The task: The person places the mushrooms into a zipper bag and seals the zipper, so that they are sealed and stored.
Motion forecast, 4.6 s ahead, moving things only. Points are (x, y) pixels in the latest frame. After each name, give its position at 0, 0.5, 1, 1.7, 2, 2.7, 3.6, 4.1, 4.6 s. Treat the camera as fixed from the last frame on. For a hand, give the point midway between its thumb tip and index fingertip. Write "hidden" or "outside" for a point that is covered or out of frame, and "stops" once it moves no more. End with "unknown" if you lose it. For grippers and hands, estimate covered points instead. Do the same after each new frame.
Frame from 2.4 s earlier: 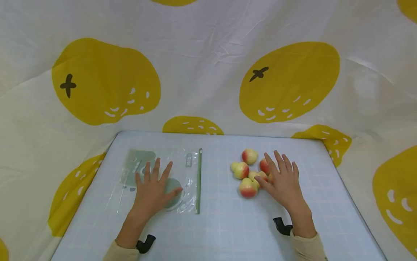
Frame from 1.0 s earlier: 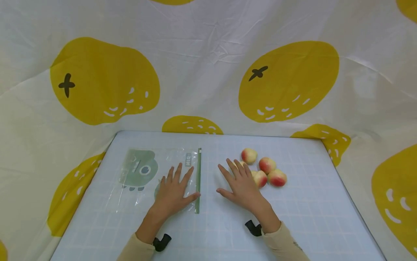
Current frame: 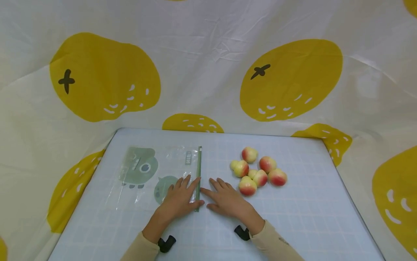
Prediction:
left hand: (201, 191) (200, 193) (194, 191) (186, 188) (183, 188) (187, 188) stops

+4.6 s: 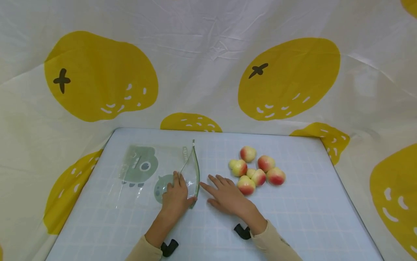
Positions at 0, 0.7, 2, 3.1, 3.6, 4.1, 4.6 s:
right hand: (204, 194) (224, 177) (275, 166) (278, 171) (277, 174) (280, 174) (283, 174)

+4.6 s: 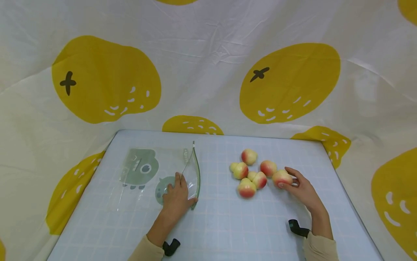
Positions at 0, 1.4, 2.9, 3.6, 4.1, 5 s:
yellow and red toy mushroom: (282, 179) (248, 167) (195, 172) (192, 170) (188, 164) (175, 159)
right hand: (284, 177) (249, 166) (193, 172) (186, 170) (190, 166) (187, 163)

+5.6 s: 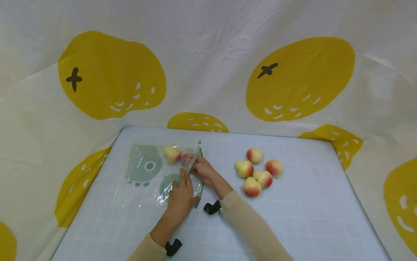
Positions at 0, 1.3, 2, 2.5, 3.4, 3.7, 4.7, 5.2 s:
right hand: (184, 162) (213, 163) (243, 160) (264, 158) (281, 160) (279, 162) (281, 163) (276, 158)

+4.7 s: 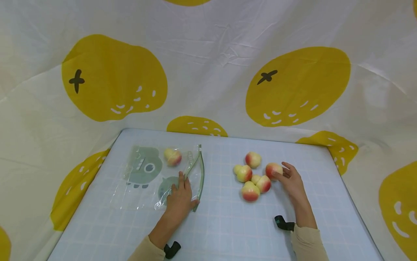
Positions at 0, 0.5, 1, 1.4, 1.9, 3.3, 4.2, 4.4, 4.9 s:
yellow and red toy mushroom: (274, 171) (270, 166) (254, 164) (242, 164) (225, 163) (200, 171) (191, 166) (189, 162) (185, 159)
right hand: (279, 167) (275, 162) (258, 161) (245, 162) (227, 162) (198, 169) (194, 169) (192, 169) (186, 168)

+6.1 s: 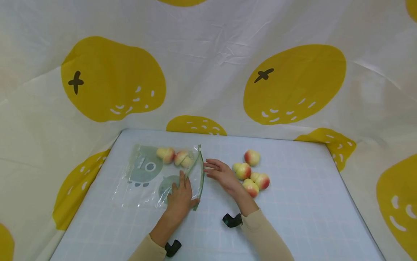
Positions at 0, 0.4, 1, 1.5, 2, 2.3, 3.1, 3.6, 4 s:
right hand: (206, 166) (218, 163) (246, 161) (265, 165) (267, 170) (266, 175) (264, 179) (267, 177) (269, 175)

